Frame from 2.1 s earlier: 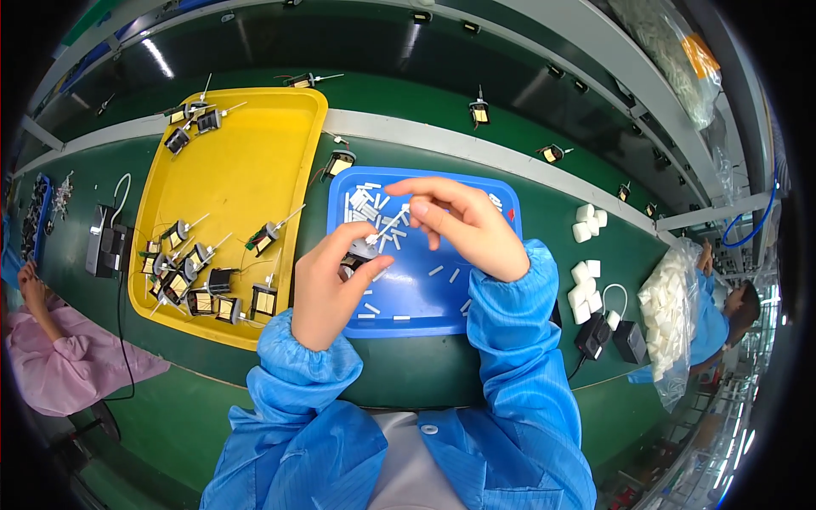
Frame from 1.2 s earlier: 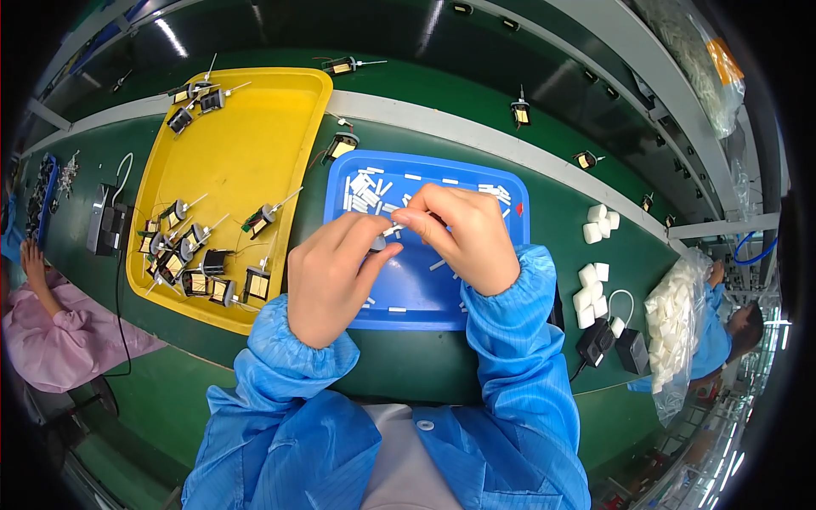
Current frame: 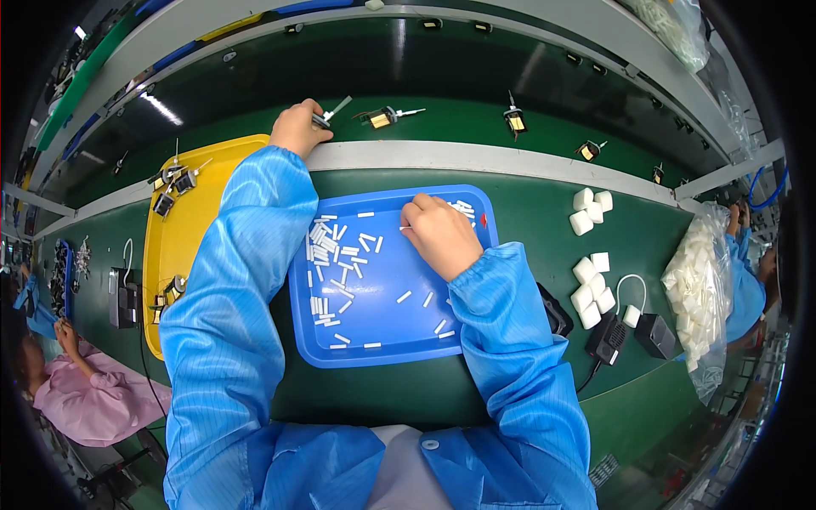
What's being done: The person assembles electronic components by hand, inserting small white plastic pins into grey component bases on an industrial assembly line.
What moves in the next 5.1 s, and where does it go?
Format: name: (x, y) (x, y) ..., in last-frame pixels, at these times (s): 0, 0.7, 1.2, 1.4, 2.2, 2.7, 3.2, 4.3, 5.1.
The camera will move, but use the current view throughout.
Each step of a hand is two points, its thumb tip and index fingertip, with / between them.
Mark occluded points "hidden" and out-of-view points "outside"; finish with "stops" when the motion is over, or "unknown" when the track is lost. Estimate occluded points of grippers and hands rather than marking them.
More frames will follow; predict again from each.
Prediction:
electronic component with grey base: (316, 121) (345, 232) (361, 233) (369, 233) (330, 133) stops
electronic component with grey base: (236, 288) (236, 288) (236, 288) (236, 288) (236, 288) (233, 279) (285, 299) (327, 285) (274, 143)
small white plastic pin: (404, 228) (429, 191) (396, 218) (396, 222) hidden hidden hidden hidden hidden
small white plastic pin: hidden hidden hidden hidden hidden (446, 220) (405, 240) (385, 257) hidden
left hand: (324, 132)/(319, 115) (380, 256)/(357, 219) (391, 254)/(371, 221) (397, 249)/(380, 218) (252, 133)/(258, 122) (247, 288)/(243, 254) (305, 300)/(317, 269) (333, 277)/(359, 249) (317, 129)/(316, 112)
right hand: (409, 226)/(409, 219) (436, 196)/(428, 179) (409, 213)/(410, 206) (403, 212)/(417, 215) (468, 223)/(464, 220) (454, 227)/(447, 218) (406, 243)/(405, 222) (390, 253)/(398, 243) (429, 205)/(430, 197)

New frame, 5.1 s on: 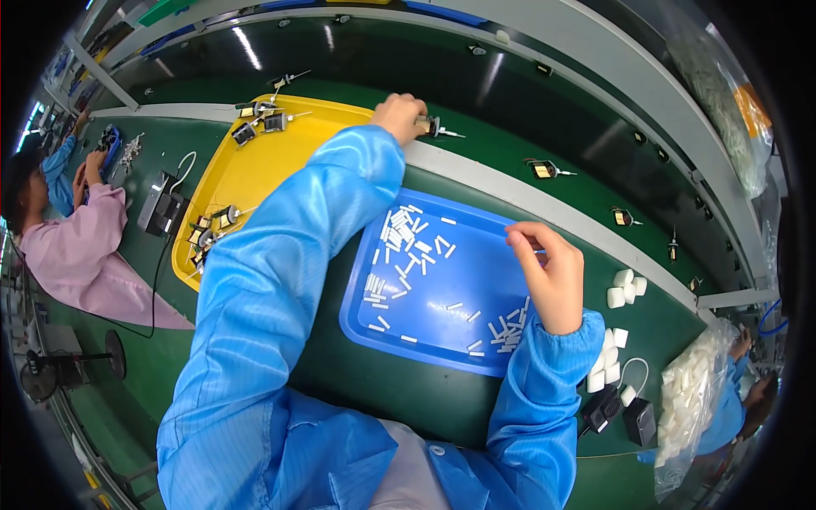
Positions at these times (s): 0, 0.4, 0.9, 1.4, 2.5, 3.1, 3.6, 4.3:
electronic component with grey base: (427, 126) (634, 215) stops
electronic component with grey base: hidden hidden (283, 184) (276, 200) (442, 253) (453, 256) (479, 141) (574, 198)
electronic component with grey base: (281, 83) (281, 83) (281, 83) (281, 83) (281, 83) (281, 83) (281, 83) (450, 113)
electronic component with grey base: (274, 122) (275, 122) (307, 183) stops
electronic component with grey base: (243, 134) (257, 167) (274, 206) (285, 216) stops
small white plastic pin: hidden hidden hidden (455, 262) (528, 255) hidden hidden hidden
left hand: (418, 125)/(421, 110) (291, 116)/(271, 101) (277, 185)/(279, 156) (271, 195)/(266, 177) (441, 273)/(463, 246) (459, 272)/(501, 250) (459, 143)/(468, 120) (443, 117)/(434, 104)
right hand: (516, 234)/(516, 227) (522, 233)/(523, 230) (508, 251)/(507, 248) (463, 264)/(460, 257) (527, 260)/(528, 239) (499, 266)/(509, 270) (524, 234)/(530, 223) (505, 250)/(508, 245)

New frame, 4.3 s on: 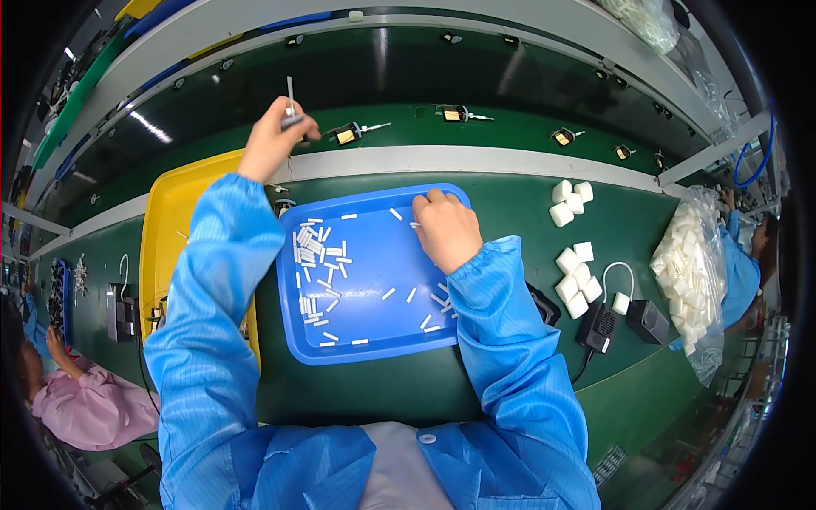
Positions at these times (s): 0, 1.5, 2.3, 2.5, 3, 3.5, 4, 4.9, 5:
electronic component with grey base: (292, 125) (362, 219) (320, 145) stops
electronic component with grey base: (220, 241) (220, 241) (220, 241) (228, 235) (237, 229) (212, 235) (299, 302) (332, 298) (336, 299)
small white plastic pin: (416, 226) (392, 217) hidden hidden hidden hidden hidden hidden hidden
small white plastic pin: hidden hidden hidden (431, 235) (428, 224) (416, 214) (391, 247) (376, 276) (379, 279)
left hand: (310, 126)/(298, 117) (391, 227)/(380, 191) (215, 226)/(226, 205) (226, 251)/(224, 223) (249, 223)/(239, 200) (218, 241)/(216, 225) (336, 309)/(315, 278) (366, 309)/(352, 278) (367, 309)/(356, 278)
right hand: (423, 221)/(423, 214) (395, 207)/(405, 191) (439, 235)/(435, 226) (439, 236)/(434, 228) (431, 232)/(432, 221) (417, 221)/(417, 210) (396, 249)/(396, 222) (377, 264)/(366, 226) (379, 264)/(368, 229)

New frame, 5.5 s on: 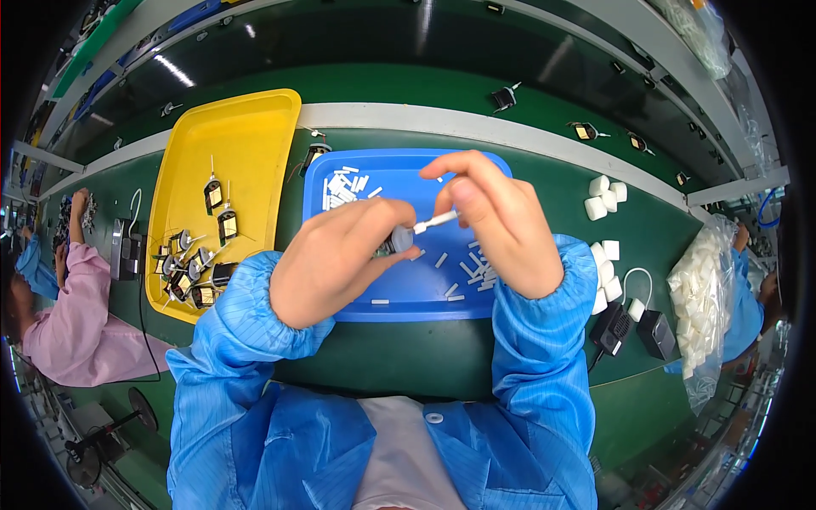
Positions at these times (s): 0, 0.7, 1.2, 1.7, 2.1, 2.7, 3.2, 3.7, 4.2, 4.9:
electronic component with grey base: (398, 238) (485, 93) stops
electronic component with grey base: (213, 194) (213, 194) (214, 184) (340, 210) (365, 232) (371, 233) (414, 167) (363, 74) stops
electronic component with grey base: (227, 224) (227, 224) (227, 224) (227, 224) (227, 224) (227, 224) (227, 224) (228, 222) (230, 220) (382, 230)
small white plastic pin: hidden hidden (432, 188) (459, 177) (467, 178) (418, 210) (454, 158) hidden hidden hidden
left hand: (408, 250)/(408, 216) (338, 85)/(338, 63) (232, 173)/(220, 166) (362, 213)/(384, 170) (369, 228)/(392, 198) (369, 221)/(395, 190) (396, 165)/(411, 137) (338, 87)/(337, 63) (242, 223)/(232, 198) (360, 234)/(390, 207)
right hand: (444, 187)/(435, 174) (441, 194)/(434, 176) (441, 192)/(440, 184) (457, 189)/(453, 165) (471, 189)/(470, 162) (433, 207)/(437, 199) (450, 170)/(459, 155) (485, 203)/(485, 186) (466, 204)/(461, 194) (462, 196)/(462, 173)

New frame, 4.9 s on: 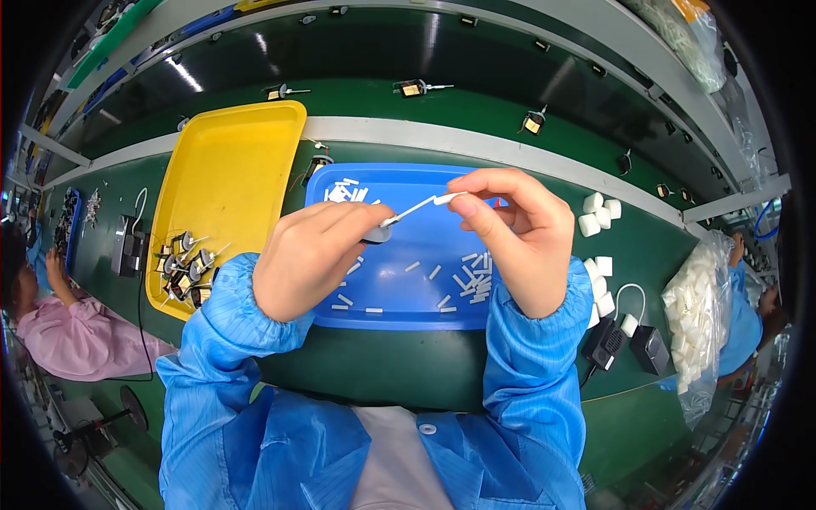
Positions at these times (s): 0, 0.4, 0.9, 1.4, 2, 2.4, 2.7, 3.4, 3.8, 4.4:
electronic component with grey base: (375, 232) (365, 235) (408, 214) (409, 79) stops
electronic component with grey base: (277, 92) (277, 92) (277, 92) (277, 92) (339, 109) (354, 221) (367, 229) (396, 227) (380, 214) (394, 218)
small white plastic pin: (449, 198) (433, 202) (451, 200) hidden hidden hidden hidden hidden hidden hidden
small white plastic pin: hidden hidden hidden hidden hidden (455, 182) (453, 188) (435, 217) (444, 207) (429, 215)
left hand: (356, 239)/(385, 214) (355, 236)/(380, 215) (388, 215)/(418, 185) (369, 90)/(371, 69) (357, 130)/(354, 111) (387, 243)/(384, 206) (389, 244)/(387, 206) (407, 252)/(410, 212) (404, 248)/(408, 205) (414, 241)/(415, 202)
right hand: (452, 204)/(452, 183) (442, 206)/(441, 187) (429, 204)/(445, 193) (476, 235)/(482, 217) (469, 206)/(463, 197) (469, 183)/(466, 164) (472, 188)/(468, 171) (441, 210)/(441, 202) (457, 215)/(454, 188) (435, 203)/(445, 209)

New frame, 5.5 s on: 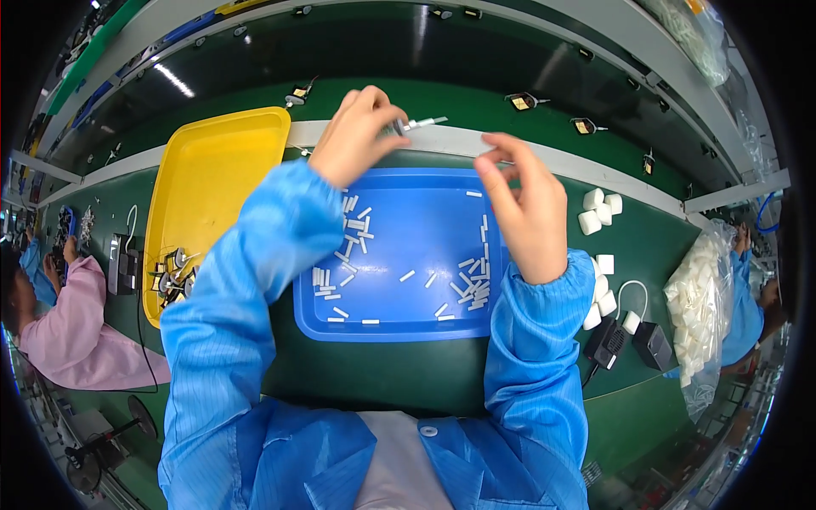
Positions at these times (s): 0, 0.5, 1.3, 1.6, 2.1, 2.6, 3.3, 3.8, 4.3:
electronic component with grey base: (393, 127) (505, 134) stops
electronic component with grey base: (298, 96) (318, 95) (310, 188) (314, 220) (319, 246) (319, 253) (399, 239) (370, 105) (396, 90)
small white plastic pin: hidden (483, 228) (443, 197) (454, 201) (459, 208) (447, 210) (442, 228) hidden hidden
left hand: (403, 144)/(401, 126) (312, 106)/(311, 85) (321, 199)/(330, 140) (320, 217)/(309, 195) (316, 235)/(299, 235) (326, 237)/(306, 240) (387, 235)/(425, 201) (359, 94)/(345, 80) (204, 261)/(210, 229)
right hand: (477, 164)/(485, 157) (488, 233)/(486, 219) (455, 207)/(453, 184) (466, 208)/(464, 185) (466, 214)/(467, 190) (459, 218)/(457, 193) (445, 213)/(459, 202) (481, 199)/(477, 197) (479, 204)/(474, 193)

